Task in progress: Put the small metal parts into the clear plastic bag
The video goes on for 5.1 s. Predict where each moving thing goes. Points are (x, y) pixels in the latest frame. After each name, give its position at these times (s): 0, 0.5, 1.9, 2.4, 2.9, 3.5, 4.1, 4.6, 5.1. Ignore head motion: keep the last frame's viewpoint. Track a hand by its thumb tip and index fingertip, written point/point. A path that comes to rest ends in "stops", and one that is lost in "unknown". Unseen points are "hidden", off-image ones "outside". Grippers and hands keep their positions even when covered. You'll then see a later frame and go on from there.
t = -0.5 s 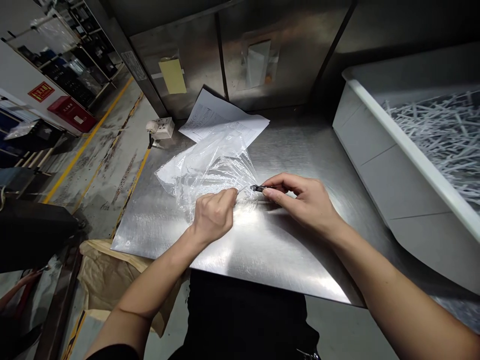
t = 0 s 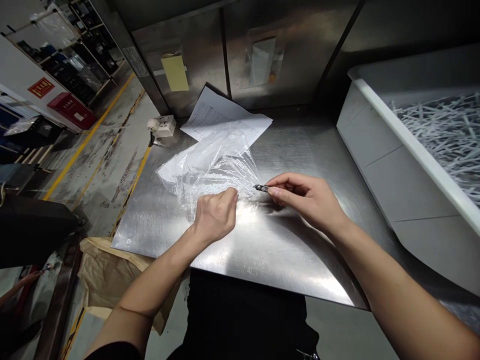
left hand: (233, 198)/(235, 201) (233, 197)/(234, 200) (238, 203)/(244, 206) (236, 206)/(244, 211) (244, 206)/(246, 209) (243, 205)/(245, 207) (248, 207)/(244, 210) (246, 206)/(244, 209) (234, 193)/(239, 196)

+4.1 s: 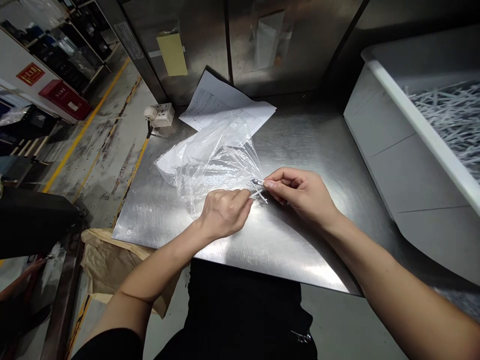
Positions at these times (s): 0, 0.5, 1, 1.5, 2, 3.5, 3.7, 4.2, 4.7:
left hand: (249, 199)/(245, 202) (247, 198)/(245, 200) (236, 185)/(240, 188) (235, 184)/(238, 187) (235, 186)/(240, 188) (236, 187)/(236, 191) (235, 187)/(236, 191) (237, 189)/(236, 192) (236, 191)/(235, 195)
right hand: (262, 181)/(266, 189) (264, 178)/(268, 186) (269, 178)/(267, 175) (271, 179)/(269, 176) (268, 181)/(266, 178) (265, 186)/(265, 183) (265, 186)/(265, 184) (261, 185)/(263, 189) (261, 184)/(265, 191)

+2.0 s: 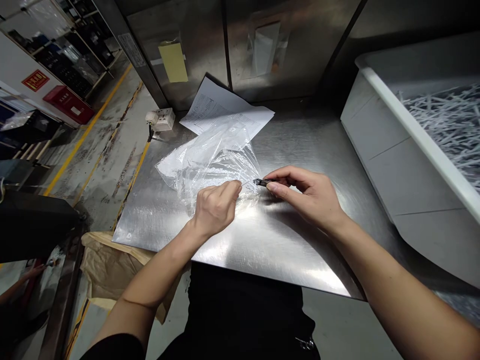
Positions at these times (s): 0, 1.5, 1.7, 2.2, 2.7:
right hand: (267, 184)/(265, 181) (264, 189)/(264, 186) (264, 189)/(264, 187) (260, 188)/(262, 192) (260, 187)/(264, 194)

